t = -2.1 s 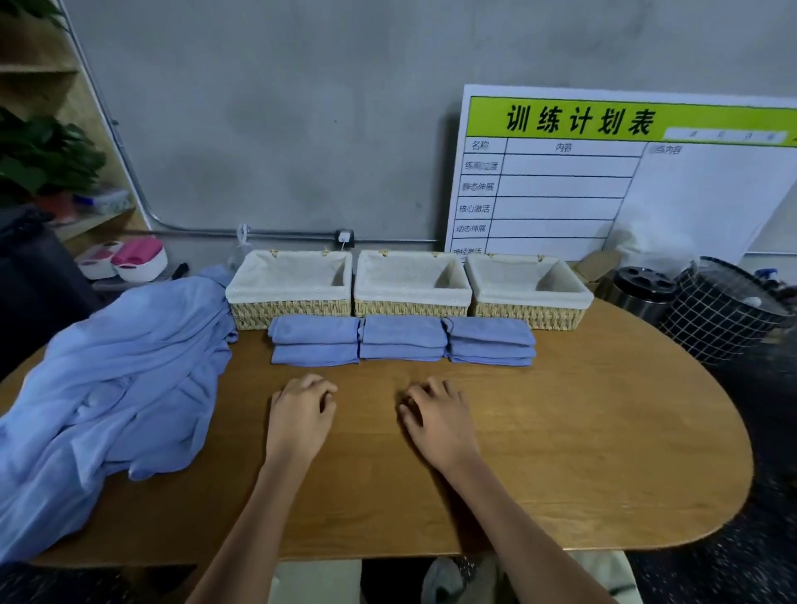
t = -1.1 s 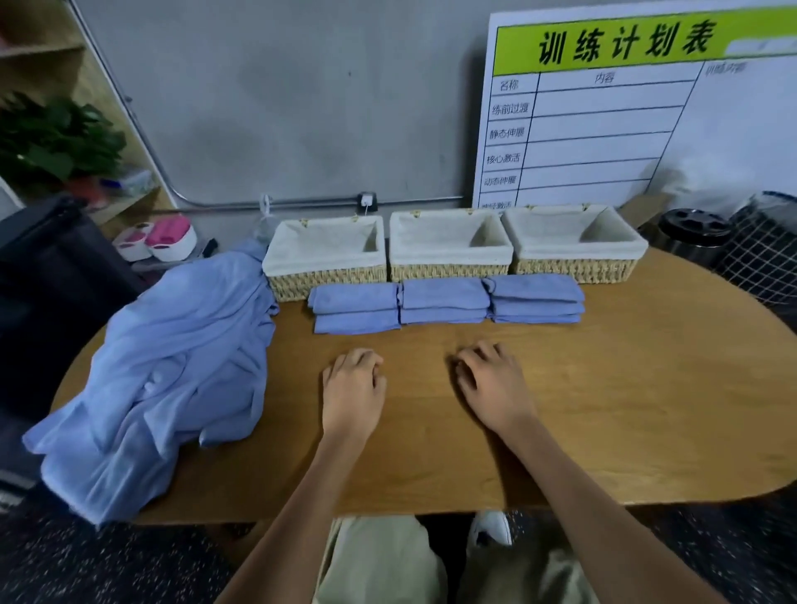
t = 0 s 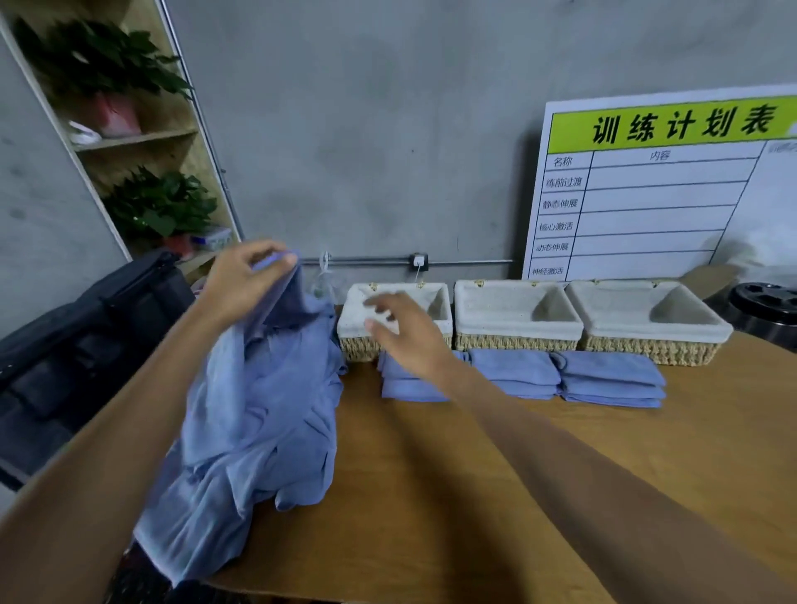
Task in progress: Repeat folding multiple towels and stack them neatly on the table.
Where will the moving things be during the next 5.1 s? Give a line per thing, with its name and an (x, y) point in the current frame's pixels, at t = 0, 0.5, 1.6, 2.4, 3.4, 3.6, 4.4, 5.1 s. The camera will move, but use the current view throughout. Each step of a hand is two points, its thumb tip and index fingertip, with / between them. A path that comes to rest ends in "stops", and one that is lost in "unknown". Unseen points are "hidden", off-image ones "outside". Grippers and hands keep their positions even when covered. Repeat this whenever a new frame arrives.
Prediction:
blue towel: (268, 361) (444, 333) (680, 397) (714, 376) (565, 496) (564, 503) (561, 498) (554, 502)
left hand: (293, 257)/(293, 264) (463, 110)/(440, 116) (521, 218)/(459, 221) (492, 206)/(422, 206) (464, 434)/(453, 416) (466, 448)/(441, 412) (408, 447)/(405, 445) (432, 470)/(422, 443)
right hand: (369, 322)/(366, 306) (464, 190)/(466, 206) (731, 300)/(747, 300) outside (643, 416)/(666, 423) (655, 448)/(658, 438) (658, 456)/(641, 432) (651, 462)/(638, 429)

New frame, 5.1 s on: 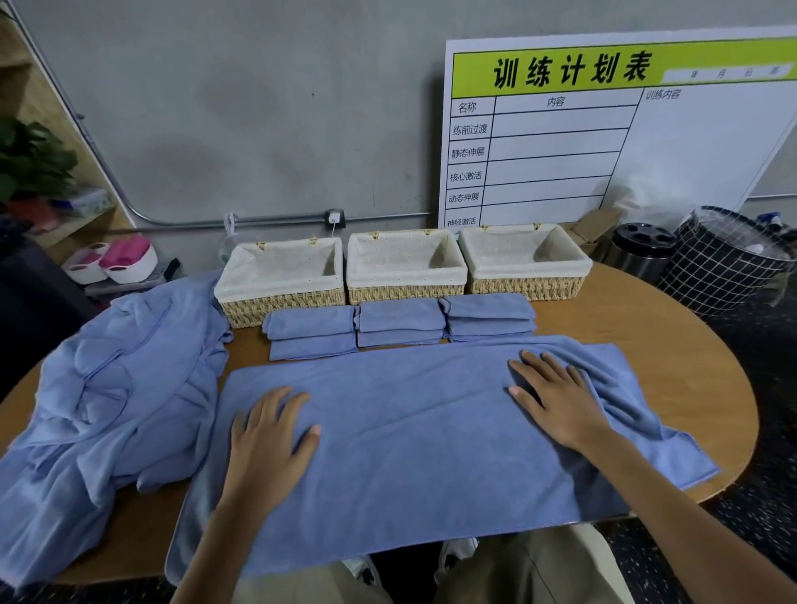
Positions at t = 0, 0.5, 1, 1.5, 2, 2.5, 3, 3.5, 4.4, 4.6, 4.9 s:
blue towel: (417, 438) (404, 425) (428, 428) (424, 436) (442, 438) (430, 440) (431, 441) (441, 450) (434, 422) (436, 426) (439, 426)
left hand: (313, 425)/(308, 401) (487, 389)/(488, 372) (530, 397)/(525, 370) (533, 403)/(521, 374) (366, 359)/(365, 354) (372, 356)/(370, 358) (373, 359)/(375, 351) (379, 366)/(375, 371) (376, 409)/(363, 409) (371, 419)/(367, 412) (366, 458)/(368, 447)
right hand: (513, 389)/(511, 361) (604, 348)/(594, 348) (601, 333)/(603, 329) (607, 345)/(600, 324) (524, 340)/(528, 339) (476, 352)/(482, 348) (483, 336)/(484, 342) (476, 371)/(484, 375) (494, 394)/(498, 401) (499, 396)/(503, 397) (503, 446)/(503, 441)

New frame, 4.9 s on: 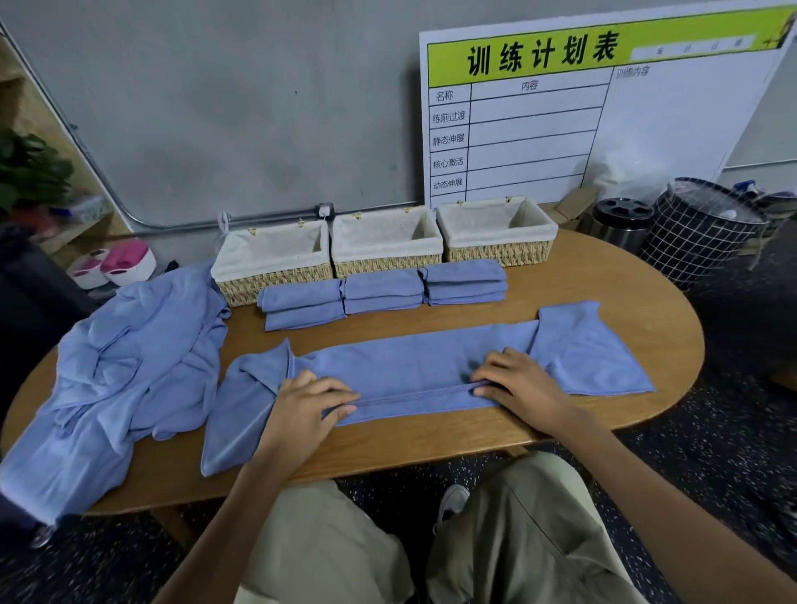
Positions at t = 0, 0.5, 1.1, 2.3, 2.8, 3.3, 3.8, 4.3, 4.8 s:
blue towel: (417, 371) (419, 375) (421, 378) (414, 364) (427, 362) (404, 367) (398, 368) stops
left hand: (353, 401)/(356, 395) (331, 411)/(340, 398) (324, 424)/(345, 406) (367, 395)/(366, 368) (254, 374)/(257, 340) (233, 369)/(236, 364) (221, 381)/(228, 364) (212, 382)/(217, 374) (215, 381)/(219, 373)
right hand: (473, 383)/(475, 381) (497, 397)/(486, 390) (508, 405)/(498, 399) (443, 356)/(440, 330) (272, 395)/(297, 381) (285, 375)/(285, 369) (272, 388)/(281, 378) (264, 405)/(275, 385) (266, 380)/(269, 386)

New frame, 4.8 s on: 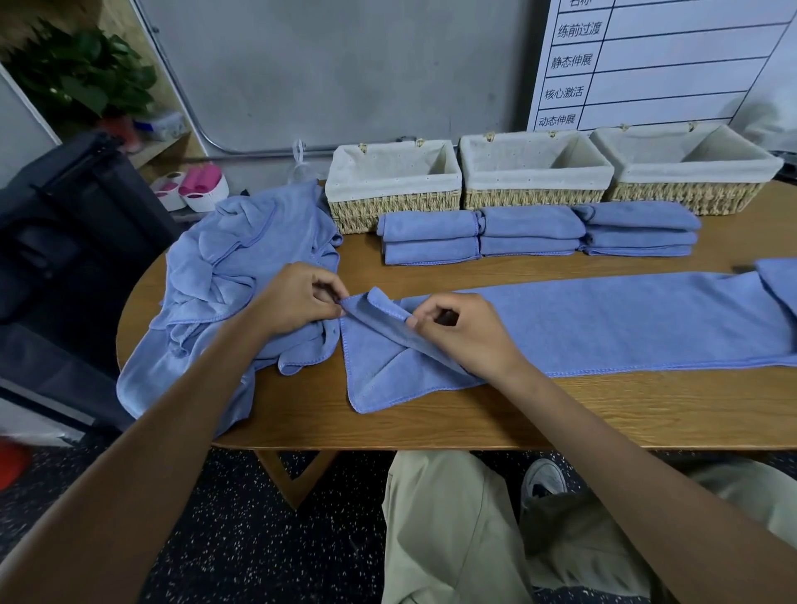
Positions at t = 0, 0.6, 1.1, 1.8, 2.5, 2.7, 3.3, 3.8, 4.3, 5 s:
blue towel: (579, 325) (566, 328) (595, 323) (588, 329) (615, 325) (611, 323) (543, 333) (544, 332) (582, 310) (610, 322)
left hand: (338, 315)/(345, 306) (331, 300)/(346, 301) (437, 355)/(417, 306) (521, 326)/(485, 282) (558, 346)/(522, 302) (557, 346)/(524, 303) (661, 332)/(645, 288) (776, 283)/(760, 267) outside (746, 220)/(768, 216)
right hand: (409, 320)/(413, 328) (377, 374)/(388, 379) (475, 339)/(468, 302) (664, 336)/(644, 298) (793, 334)/(768, 303) (791, 333)/(768, 304) outside outside outside outside

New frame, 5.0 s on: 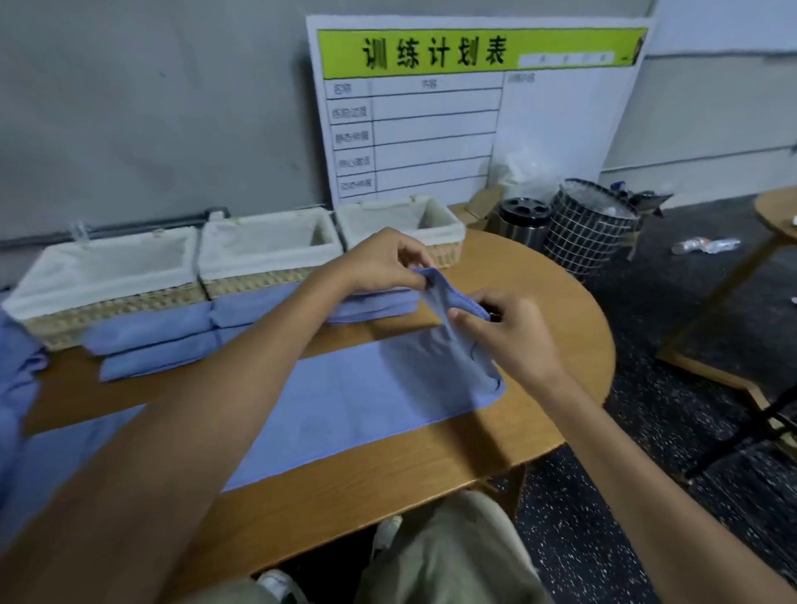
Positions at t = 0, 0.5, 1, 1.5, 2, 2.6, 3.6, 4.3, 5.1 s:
blue towel: (318, 405) (139, 478) (193, 442) (220, 434) (343, 397) (324, 399) (243, 406) (264, 417) (301, 419)
left hand: (416, 287)/(428, 283) (22, 360)/(57, 346) (30, 424)/(47, 442) (193, 437)/(185, 388) (317, 407)/(299, 359) (473, 390)/(464, 394) (183, 429)/(160, 432) (176, 431)/(187, 418) (273, 486)/(278, 453)
right hand: (454, 313)/(468, 333) (44, 402)/(96, 424) outside/(24, 533) (240, 414)/(246, 372) (405, 362)/(408, 335) (422, 330)/(420, 326) (210, 333)/(197, 338) (242, 365)/(236, 346) (338, 489)/(330, 427)

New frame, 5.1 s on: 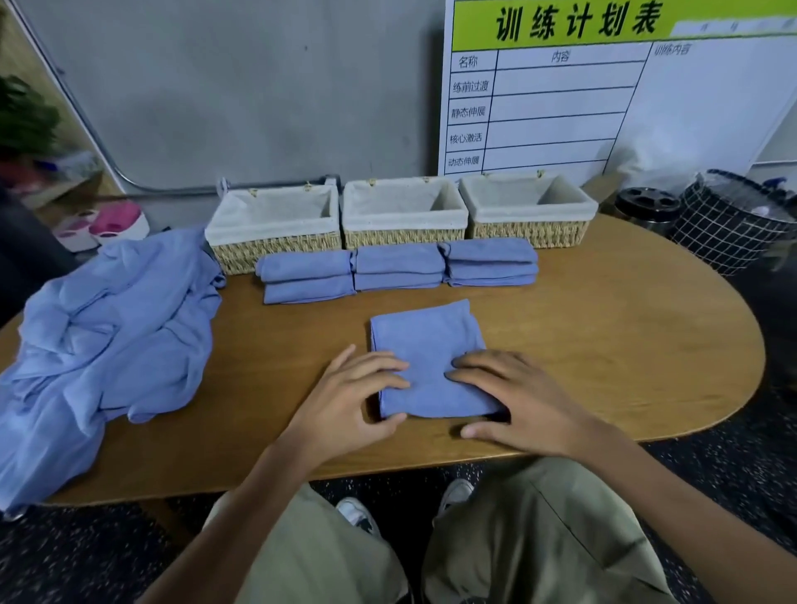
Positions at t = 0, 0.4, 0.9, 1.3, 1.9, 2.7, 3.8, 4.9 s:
blue towel: (430, 359) (427, 341) (436, 337) (447, 339) (484, 327) (473, 336) (294, 257) (290, 246)
left hand: (405, 408)/(407, 384) (383, 318)/(383, 332) (391, 304)/(378, 302) (427, 329)/(428, 320) (475, 328)/(478, 315) (446, 330)/(421, 333) (270, 248)/(258, 250) (291, 350)/(283, 343)
right hand: (460, 423)/(451, 372) (463, 312)/(464, 321) (459, 301)/(464, 309) (477, 314)/(489, 332) (496, 336)/(510, 349) (474, 318)/(486, 317) (333, 244)/(337, 248) (243, 340)/(245, 346)

